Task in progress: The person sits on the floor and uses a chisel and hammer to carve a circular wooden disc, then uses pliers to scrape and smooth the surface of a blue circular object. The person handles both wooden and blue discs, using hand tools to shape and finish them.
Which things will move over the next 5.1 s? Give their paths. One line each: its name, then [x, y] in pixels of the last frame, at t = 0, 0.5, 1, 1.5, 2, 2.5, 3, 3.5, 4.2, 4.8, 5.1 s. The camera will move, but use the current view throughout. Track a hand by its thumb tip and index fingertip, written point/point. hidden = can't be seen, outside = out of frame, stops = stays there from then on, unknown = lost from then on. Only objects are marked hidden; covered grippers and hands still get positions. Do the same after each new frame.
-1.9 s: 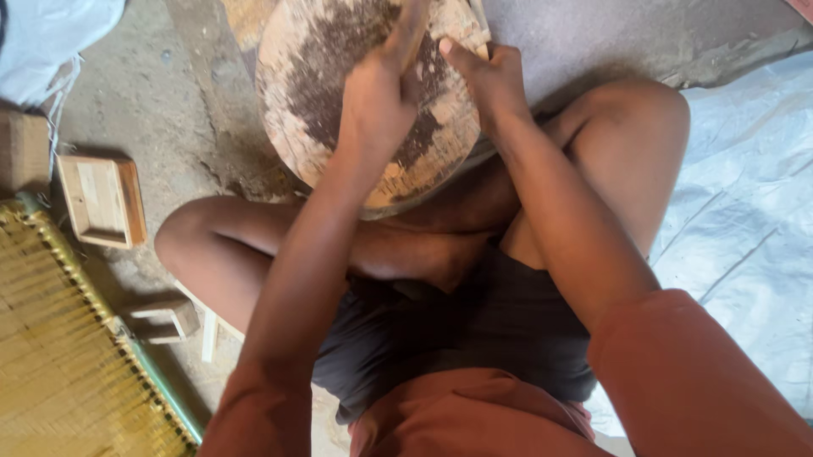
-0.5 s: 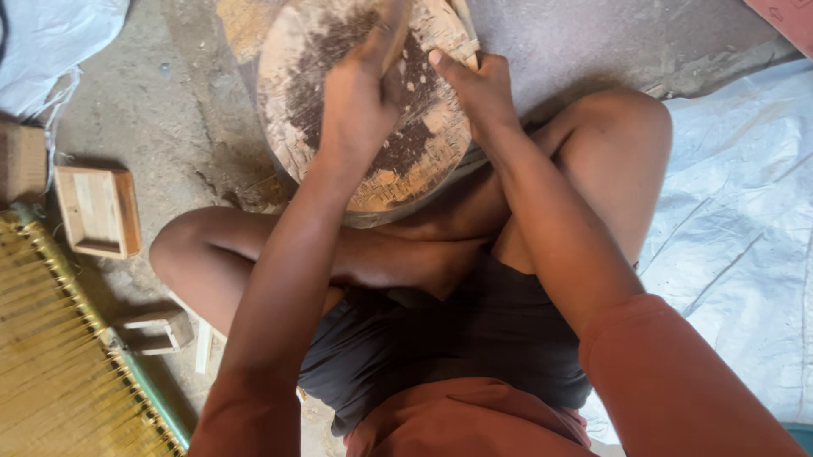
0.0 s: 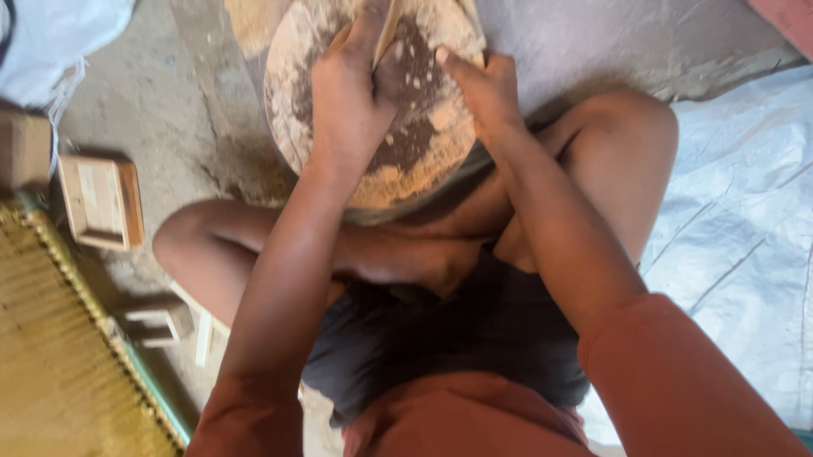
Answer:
round wooden disc: [375, 89] [384, 101] [378, 105] [372, 104] [369, 101] [374, 99] [375, 100] [363, 105] [368, 97] stops
wooden-handled hammer: [384, 41] [360, 97] [355, 137] [359, 132] [370, 118] [395, 84] [390, 81] [390, 92] [336, 152] [327, 160] [328, 159]
left hand: [384, 59]/outside [363, 129]/[342, 65] [365, 146]/[337, 87] [370, 147]/[345, 89] [378, 138]/[359, 77] [387, 97]/[389, 23] [383, 82]/[377, 17] [389, 105]/[387, 33] [339, 173]/[318, 109] [340, 174]/[307, 116] [342, 170]/[306, 115]
right hand: [445, 53]/[444, 51] [457, 81]/[458, 74] [457, 60]/[457, 59] [448, 60]/[445, 55] [436, 70]/[439, 59] [443, 68]/[447, 58] [444, 69]/[446, 59] [438, 73]/[440, 63] [443, 100]/[459, 86] [433, 88]/[437, 72] [448, 79]/[443, 74]

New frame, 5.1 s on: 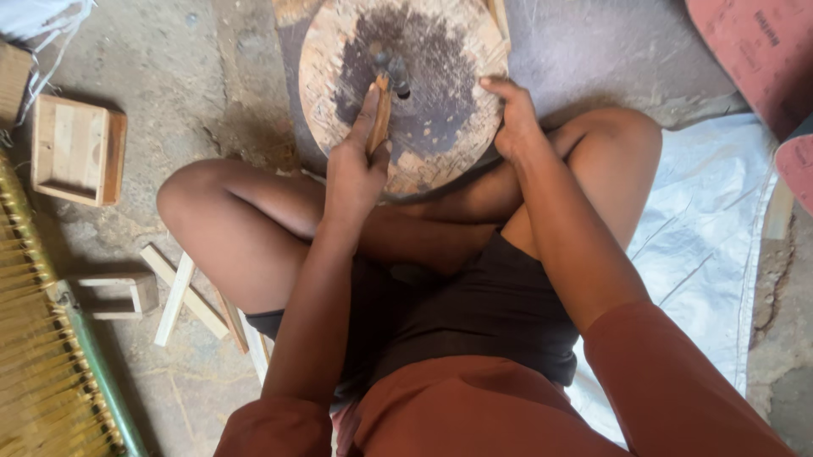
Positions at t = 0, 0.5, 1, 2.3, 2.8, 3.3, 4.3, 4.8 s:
round wooden disc: [404, 89] [398, 89] [388, 58] [399, 63] [400, 56] [397, 59] stops
wooden-handled hammer: [377, 131] [394, 118] [395, 110] [475, 29] outside outside hidden hidden
left hand: [385, 145]/[368, 85] [401, 138]/[388, 81] [403, 128]/[389, 70] [465, 41]/outside [465, 15]/outside outside unknown
right hand: [484, 81]/[474, 77] [479, 102]/[459, 94] [466, 109]/[473, 105] [469, 69]/[466, 62] [463, 68]/[461, 68] [464, 65]/[461, 61] stops

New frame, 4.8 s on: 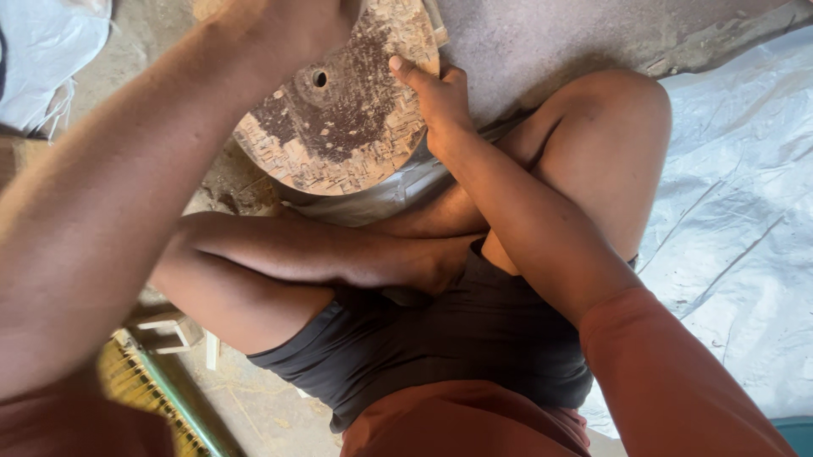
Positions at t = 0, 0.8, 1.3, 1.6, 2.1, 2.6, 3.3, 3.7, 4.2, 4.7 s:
round wooden disc: [327, 79] [333, 84] [334, 81] [332, 79] [333, 83] stops
wooden-handled hammer: hidden hidden [378, 34] [416, 80] [411, 84] [436, 97] [327, 138] [310, 131] [327, 56] [343, 37]
right hand: [394, 65]/[399, 63] [401, 70]/[404, 66] [403, 63]/[411, 59] [423, 75]/[417, 62] [421, 81]/[420, 76] [409, 70]/[415, 72] [393, 63]/[406, 57] [397, 63]/[400, 56] stops

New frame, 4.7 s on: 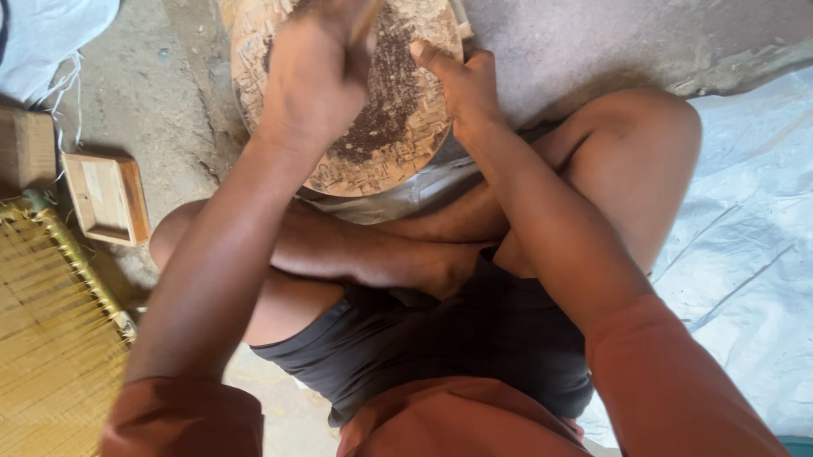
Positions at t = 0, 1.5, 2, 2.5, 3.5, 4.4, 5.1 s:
wooden-handled hammer: [362, 25] [391, 98] [370, 34] [350, 19] [348, 79] [372, 64] [370, 36]
left hand: [350, 47]/[367, 23] [390, 75]/[355, 28] [369, 53]/outside [351, 38]/[360, 34] [356, 61]/outside [372, 86]/[346, 16] [372, 50]/outside
right hand: [417, 51]/[419, 46] [417, 48]/[421, 48] [426, 44]/[428, 36] [426, 46]/[427, 38] [422, 41]/[428, 39] [426, 39]/[428, 31] [425, 44]/[429, 42]

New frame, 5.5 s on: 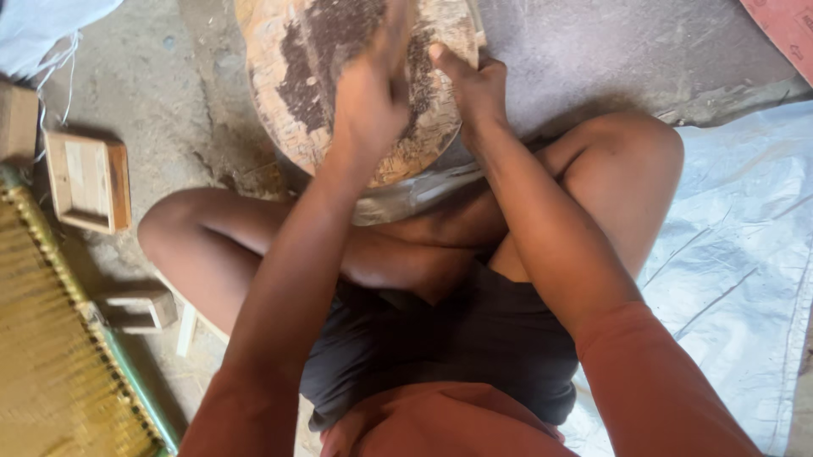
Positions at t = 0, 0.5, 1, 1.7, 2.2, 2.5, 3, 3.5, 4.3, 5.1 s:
round wooden disc: [362, 74] [352, 88] [352, 95] [351, 80] [351, 89] [354, 90] [357, 90] [356, 79] [367, 94] [357, 103]
wooden-handled hammer: [395, 51] [362, 121] [355, 141] [364, 114] [361, 114] [351, 63] [365, 40] [373, 73] [348, 154] [351, 139]
left hand: [390, 71]/outside [371, 145]/[347, 81] [366, 158]/[334, 96] [373, 142]/[345, 79] [370, 138]/[345, 74] [363, 69]/[334, 7] [368, 44]/[366, 0] [389, 80]/[359, 8] [356, 151]/[329, 104] [360, 155]/[332, 97]
right hand: [437, 54]/[442, 52] [427, 112]/[432, 100] [423, 74]/[424, 69] [433, 70]/[432, 59] [427, 61]/[435, 58] [430, 66]/[438, 64] [433, 65]/[433, 64] [436, 64]/[437, 61] [440, 68]/[445, 58] [426, 88]/[427, 82]

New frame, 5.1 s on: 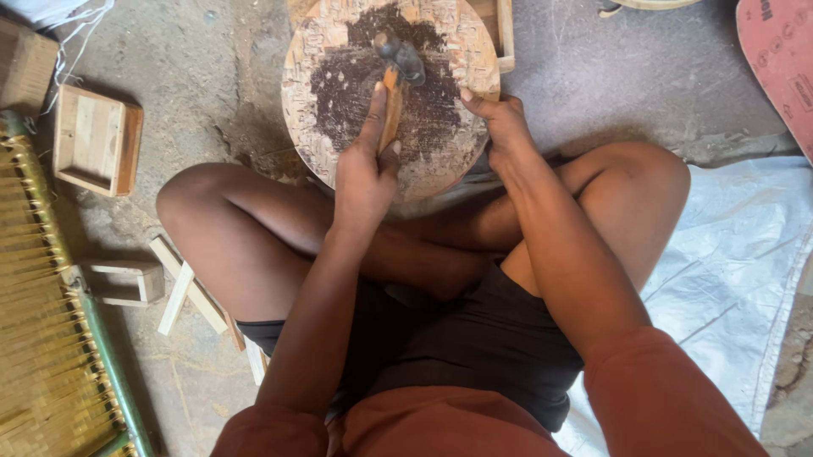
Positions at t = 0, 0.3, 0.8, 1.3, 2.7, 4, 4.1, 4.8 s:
round wooden disc: [390, 94] [379, 88] [380, 63] [382, 65] [385, 57] [368, 85] [377, 78] [380, 64]
wooden-handled hammer: [387, 129] [392, 122] [414, 74] [423, 52] [415, 107] [371, 142] [376, 138] [415, 111]
left hand: [393, 147]/[376, 84] [393, 150]/[385, 85] [417, 94]/[412, 31] [425, 65]/outside [420, 130]/[416, 66] [375, 164]/[362, 102] [383, 161]/[367, 102] [415, 143]/[413, 75]
right hand: [463, 90]/[462, 84] [457, 119]/[446, 111] [462, 79]/[459, 75] [460, 78]/[456, 72] [481, 73]/[482, 68] [467, 85]/[473, 77] [466, 79]/[467, 69] [458, 88]/[458, 76]

